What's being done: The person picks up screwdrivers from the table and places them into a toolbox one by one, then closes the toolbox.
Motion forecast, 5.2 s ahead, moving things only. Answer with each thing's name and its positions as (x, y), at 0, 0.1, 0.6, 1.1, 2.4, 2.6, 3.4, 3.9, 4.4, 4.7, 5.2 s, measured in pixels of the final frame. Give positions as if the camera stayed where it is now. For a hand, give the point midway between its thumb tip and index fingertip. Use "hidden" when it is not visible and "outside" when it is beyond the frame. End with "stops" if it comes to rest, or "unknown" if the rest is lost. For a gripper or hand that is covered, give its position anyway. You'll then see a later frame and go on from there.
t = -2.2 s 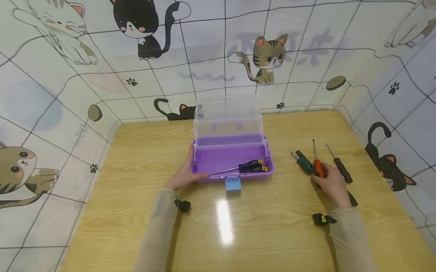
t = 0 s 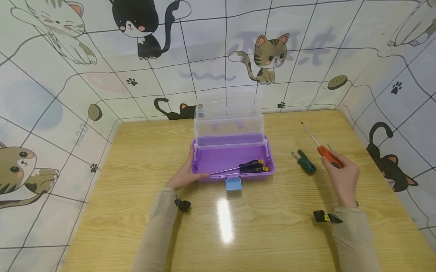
orange-handled screwdriver: (320, 148) (318, 147) (307, 147) (296, 148) (274, 153) (272, 153) (262, 157) (254, 160) (245, 162) (241, 164) (237, 165)
right hand: (329, 153) (328, 153) (316, 151) (306, 152) (284, 156) (282, 157) (272, 160) (264, 163) (256, 166) (252, 167) (248, 167)

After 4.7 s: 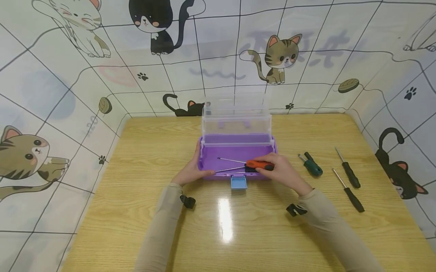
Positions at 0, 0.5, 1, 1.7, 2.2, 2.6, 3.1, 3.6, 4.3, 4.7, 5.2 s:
orange-handled screwdriver: (247, 163) (244, 163) (242, 161) (240, 164) (241, 163) (239, 162) (234, 151) stops
right hand: (259, 166) (254, 167) (252, 163) (249, 164) (250, 163) (250, 157) (265, 153) (283, 151) (309, 156) (315, 163) (314, 164)

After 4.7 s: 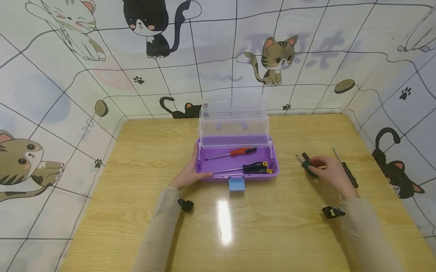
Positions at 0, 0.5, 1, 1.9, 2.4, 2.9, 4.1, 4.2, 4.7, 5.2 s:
stubby green screwdriver: (307, 166) (307, 166) (310, 165) (309, 164) (309, 163) (309, 164) (308, 161) (309, 160) (310, 157) (308, 150)
right hand: (312, 164) (312, 165) (313, 165) (312, 166) (312, 165) (313, 166) (311, 164) (312, 163) (312, 159) (310, 152)

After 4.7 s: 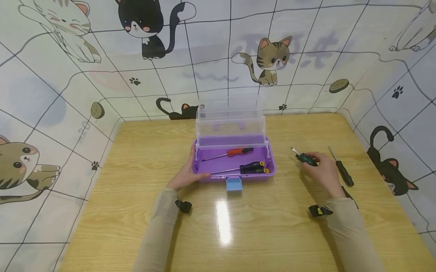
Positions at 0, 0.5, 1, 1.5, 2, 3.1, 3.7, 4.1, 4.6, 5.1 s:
stubby green screwdriver: (304, 157) (302, 150) (299, 147) (296, 144) (288, 140) (271, 138) (262, 136) (255, 134) (251, 130) (252, 124)
right hand: (308, 159) (305, 152) (304, 147) (300, 145) (293, 141) (275, 139) (266, 137) (258, 136) (255, 132) (256, 126)

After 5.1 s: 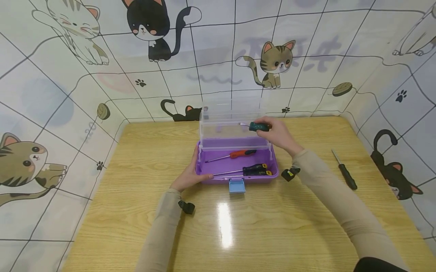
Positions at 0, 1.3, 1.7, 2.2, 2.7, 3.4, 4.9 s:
stubby green screwdriver: (255, 126) (250, 117) (249, 115) (244, 113) (238, 114) stops
right hand: (259, 128) (254, 118) (252, 115) (248, 113) (243, 114) (241, 115) (268, 117)

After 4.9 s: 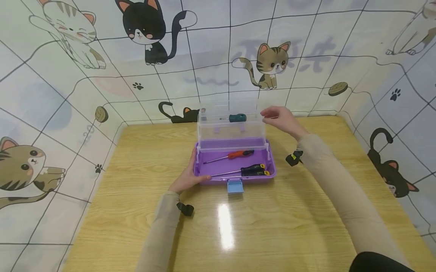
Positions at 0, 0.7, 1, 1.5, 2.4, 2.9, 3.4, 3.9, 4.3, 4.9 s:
right hand: (265, 117) (279, 128) (282, 130) (287, 137) (298, 148) (304, 154) (307, 157) stops

